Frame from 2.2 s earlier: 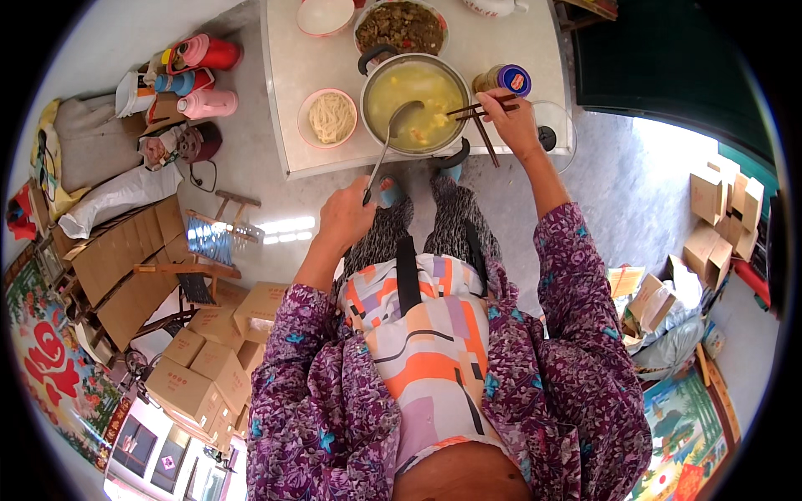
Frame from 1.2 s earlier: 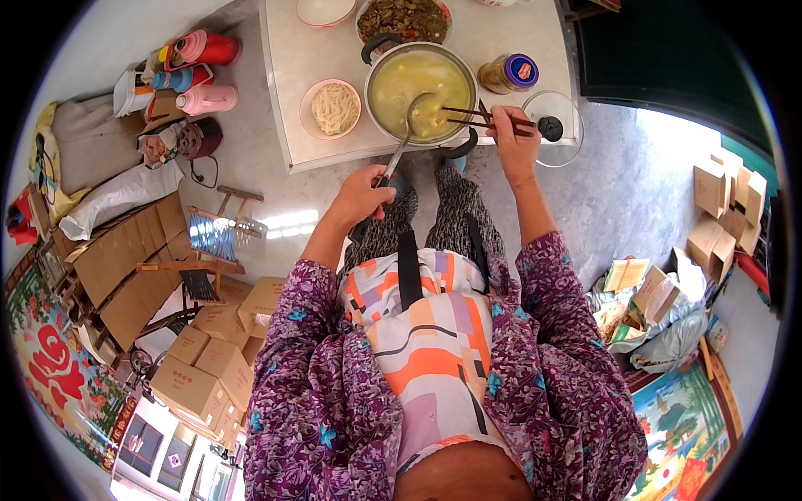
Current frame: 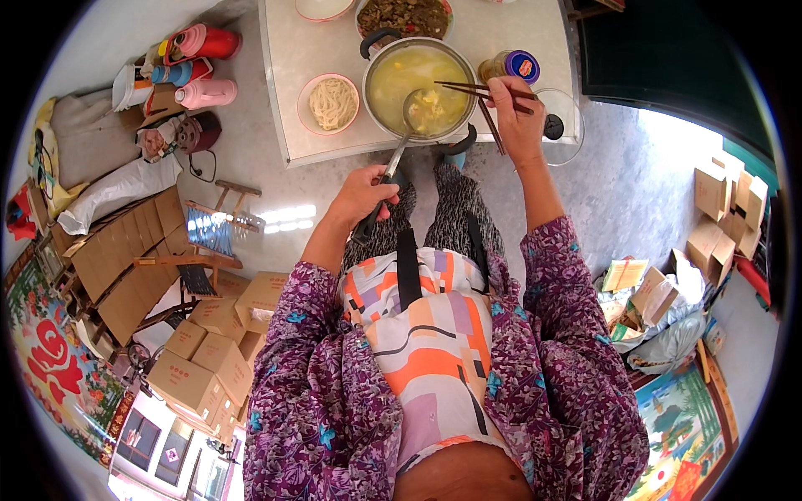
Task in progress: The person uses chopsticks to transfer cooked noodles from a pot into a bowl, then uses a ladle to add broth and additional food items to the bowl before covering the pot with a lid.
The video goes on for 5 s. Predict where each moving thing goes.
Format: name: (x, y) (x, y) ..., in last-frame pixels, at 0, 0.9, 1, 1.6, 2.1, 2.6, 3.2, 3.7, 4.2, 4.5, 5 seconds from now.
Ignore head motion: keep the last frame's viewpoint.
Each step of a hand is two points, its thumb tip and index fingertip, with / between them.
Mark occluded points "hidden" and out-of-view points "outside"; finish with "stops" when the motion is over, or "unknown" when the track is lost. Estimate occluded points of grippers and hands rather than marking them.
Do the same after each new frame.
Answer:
pair of dark brown chopsticks: (486, 94) (480, 106) (484, 103) (491, 96) (498, 92) (493, 111) (485, 117) (485, 121) (483, 125) (480, 125) (475, 121)
right hand: (494, 82)/(493, 86) (476, 91)/(479, 95) (487, 84)/(485, 90) (490, 82)/(493, 86) (504, 80)/(503, 82) (491, 94)/(494, 99) (483, 107)/(488, 107) (481, 112)/(486, 113) (480, 117)/(482, 118) (479, 117)/(481, 117) (473, 115)/(475, 113)

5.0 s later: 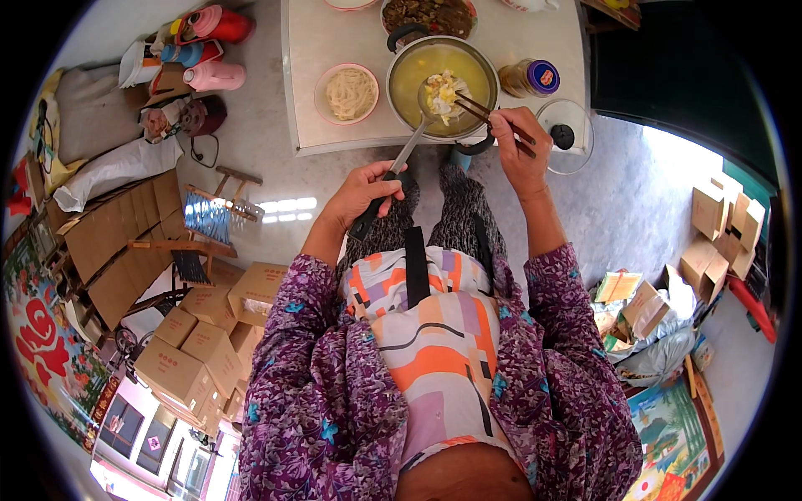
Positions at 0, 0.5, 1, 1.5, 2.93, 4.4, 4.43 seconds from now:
metal ladle with black handle: (415, 137) (406, 133) (392, 131) (350, 140) (317, 138) (335, 125) (345, 124)
pair of dark brown chopsticks: (495, 123) (491, 120) (493, 118) (478, 108) (379, 102) (505, 104) (511, 107)
scoop of noodles with egg pieces: (444, 95) (434, 87) (423, 78) (382, 68) (343, 95) hidden hidden
left hand: (397, 183)/(406, 168) (389, 185)/(397, 168) (374, 189)/(385, 172) (332, 202)/(345, 175) (324, 187)/(313, 168) (343, 189)/(336, 166) (347, 188)/(340, 163)
right hand: (493, 117)/(495, 115) (491, 117)/(493, 115) (495, 112)/(498, 109) (484, 98)/(480, 92) (378, 98)/(380, 96) (528, 104)/(521, 102) (530, 104)/(525, 103)

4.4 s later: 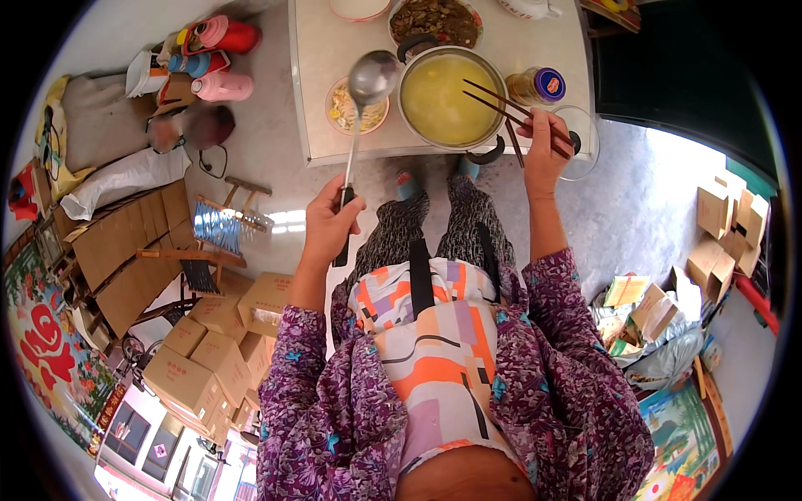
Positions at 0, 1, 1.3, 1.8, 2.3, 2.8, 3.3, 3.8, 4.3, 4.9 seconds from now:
metal ladle with black handle: (356, 135) (397, 126) (399, 131) (402, 135) (409, 141) stops
pair of dark brown chopsticks: (518, 116) (485, 109) (498, 106) (496, 125) (487, 123) (505, 120) (525, 114) (500, 120) (508, 124) (493, 126)
left hand: (359, 199)/(352, 174) (394, 164)/(389, 156) (395, 171)/(388, 159) (389, 175)/(385, 164) (402, 177)/(400, 176) (407, 175)/(404, 179) (406, 173)/(403, 175) stops
right hand: (536, 113)/(531, 112) (490, 98)/(484, 101) (508, 94)/(503, 97) (497, 112)/(494, 115) (491, 110)/(488, 111) (511, 105)/(507, 108) (525, 101)/(525, 103) (508, 106)/(503, 110) (514, 108)/(511, 111) (497, 112)/(494, 117)

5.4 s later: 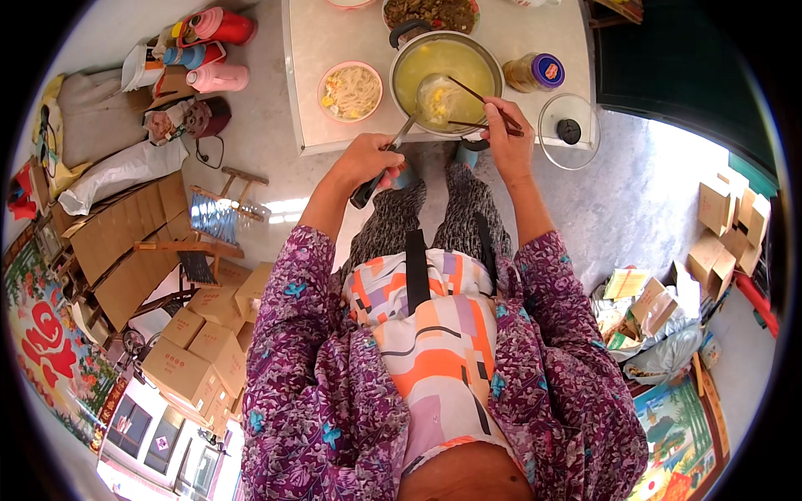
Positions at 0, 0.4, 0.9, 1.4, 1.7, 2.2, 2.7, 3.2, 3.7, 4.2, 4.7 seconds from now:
metal ladle with black handle: (405, 129) (401, 128) (402, 130) (401, 131) (401, 131) (400, 133) (401, 132) (397, 127) (384, 128) (300, 147) (322, 133)
pair of dark brown chopsticks: (485, 115) (492, 113) (489, 108) (488, 110) (486, 109) (482, 110) (482, 110) (493, 108) (488, 103) (393, 91) (380, 94)
scoop of noodles with egg pieces: (437, 101) (433, 100) (434, 99) (432, 98) (430, 97) (427, 98) (427, 97) (427, 83) (413, 78) (313, 87) (339, 98)
left hand: (401, 159)/(401, 158) (397, 157)/(397, 154) (396, 158)/(399, 155) (394, 159)/(397, 156) (393, 161)/(396, 159) (396, 164)/(399, 167) (396, 168)/(399, 170) (379, 182)/(389, 164) (366, 185)/(378, 165) (299, 206)/(306, 182) (334, 171)/(324, 157)
right hand: (492, 106)/(487, 100) (500, 103)/(495, 103) (493, 98)/(491, 99) (492, 99)/(491, 102) (490, 98)/(489, 99) (487, 99)/(485, 103) (486, 98)/(484, 103) (495, 96)/(493, 100) (490, 91)/(488, 94) (392, 80)/(393, 82) (380, 85)/(382, 88)

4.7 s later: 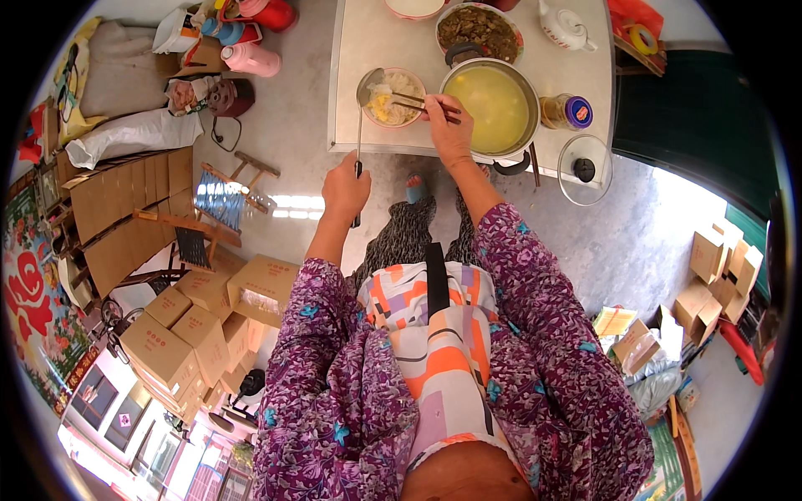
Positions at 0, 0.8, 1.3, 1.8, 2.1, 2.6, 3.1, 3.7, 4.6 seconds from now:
metal ladle with black handle: (360, 133) (360, 140) (356, 134) (371, 127) (373, 133) (374, 140) (400, 131) (406, 135) (361, 137)
pair of dark brown chopsticks: (426, 106) (446, 101) (434, 100) (553, 131) (533, 116) (515, 128) (520, 157) (526, 167) (534, 117)
scoop of noodles with egg pieces: (385, 101) (401, 100) hidden hidden hidden hidden hidden hidden hidden
bunch of white noodles: hidden hidden hidden hidden hidden (465, 108) (465, 127) (475, 125) (467, 79)
left hand: (365, 172)/(357, 157) (363, 183)/(355, 164) (362, 179)/(354, 160) (377, 177)/(370, 159) (379, 182)/(373, 162) (380, 188)/(373, 169) (397, 187)/(391, 164) (400, 190)/(398, 166) (368, 189)/(364, 170)
right hand: (428, 98)/(428, 101) (450, 89)/(448, 95) (432, 90)/(433, 94) (564, 123)/(558, 123) (544, 106)/(537, 107) (534, 118)/(523, 120) (542, 151)/(531, 153) (547, 171)/(538, 170) (577, 129)/(563, 128)

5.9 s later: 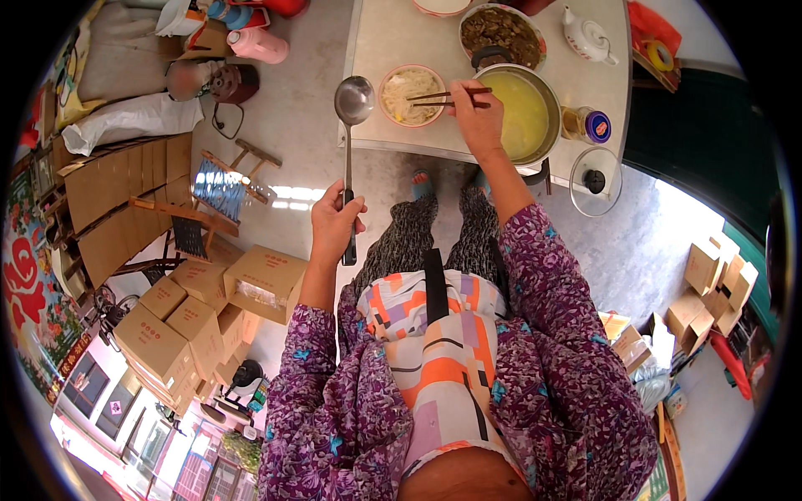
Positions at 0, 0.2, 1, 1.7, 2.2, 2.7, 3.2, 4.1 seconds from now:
metal ladle with black handle: (348, 152) (352, 150) (371, 141) (369, 148) (372, 147) (376, 148) (377, 149) hidden
pair of dark brown chopsticks: (450, 98) (446, 87) (572, 142) (524, 137) (553, 149) (545, 152) (534, 154) (527, 129)
left hand: (360, 199)/(353, 182) (363, 198)/(357, 181) (376, 189)/(371, 172) (376, 194)/(370, 178) stops
right hand: (451, 86)/(450, 91) (448, 78)/(447, 81) (584, 133)/(578, 130) (547, 129)/(538, 131) (578, 148)/(568, 147) (555, 142)/(548, 141) (557, 145)/(547, 147) (544, 122)/(535, 122)

